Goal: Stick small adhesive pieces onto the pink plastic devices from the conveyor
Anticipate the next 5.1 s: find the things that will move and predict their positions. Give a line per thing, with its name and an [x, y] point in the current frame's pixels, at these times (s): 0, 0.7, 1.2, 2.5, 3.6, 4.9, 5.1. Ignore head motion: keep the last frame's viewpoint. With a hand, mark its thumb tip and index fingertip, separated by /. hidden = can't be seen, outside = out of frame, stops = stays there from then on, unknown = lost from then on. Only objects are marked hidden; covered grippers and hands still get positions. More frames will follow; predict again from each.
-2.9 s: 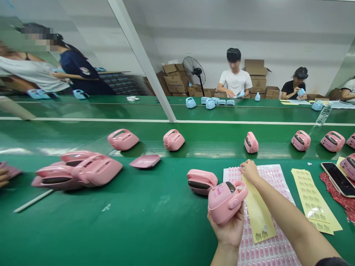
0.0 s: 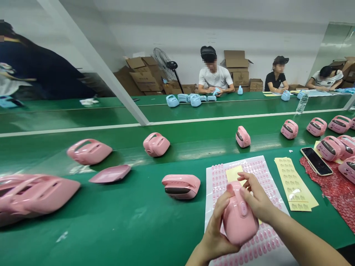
pink plastic device with handle: [240, 216] [269, 139] [256, 130] [266, 134] stops
pink plastic device with handle: [242, 137] [242, 137] [242, 137] [238, 195] [244, 197] [241, 195] [235, 192]
left hand: [240, 240]/[229, 199] [245, 197]/[245, 184] [244, 194]/[245, 187] [228, 181]/[231, 177] [238, 184]/[237, 176] [231, 181]/[234, 176] [224, 179]/[233, 179]
right hand: [241, 188]/[237, 175] [274, 140]/[276, 141] [258, 129]/[259, 127] [254, 217]/[252, 221] [248, 194]/[250, 196] [258, 194]/[258, 198] [249, 219]/[250, 221]

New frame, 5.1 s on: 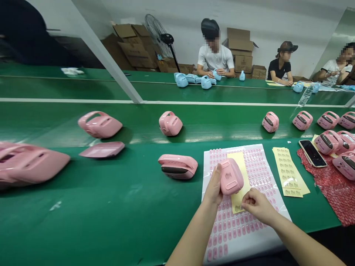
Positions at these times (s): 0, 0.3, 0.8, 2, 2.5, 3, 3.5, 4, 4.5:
pink plastic device with handle: [231, 177] [232, 180] [227, 186] [220, 173] [219, 173] [218, 174] [208, 186] [210, 189] [236, 194]
left hand: [222, 163]/[230, 164] [218, 167]/[227, 165] [205, 175]/[226, 171] [203, 176]/[215, 163] [203, 177]/[215, 163] [204, 176]/[217, 163] [189, 189]/[195, 174] [206, 205]/[186, 177] [229, 214]/[222, 182]
right hand: [242, 202]/[244, 203] [244, 196]/[243, 194] [217, 154]/[216, 151] [232, 170]/[230, 176] [230, 169]/[229, 176] [231, 174]/[230, 168] [225, 153]/[224, 148] [218, 147]/[218, 151] [233, 181]/[234, 185]

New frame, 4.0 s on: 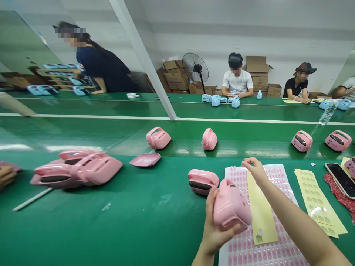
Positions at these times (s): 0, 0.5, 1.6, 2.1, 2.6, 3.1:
pink plastic device with handle: [231, 207] [263, 218] [275, 225] [273, 222] [272, 221] [272, 231]
left hand: [233, 226]/[214, 192] [255, 240]/[248, 202] [271, 249]/[270, 211] [270, 239]/[272, 208] [268, 233]/[276, 212] outside/[252, 197]
right hand: [242, 163]/[242, 168] [261, 203]/[262, 208] [275, 222]/[271, 187] [275, 201]/[266, 183] [275, 217]/[269, 190] [271, 200]/[269, 201]

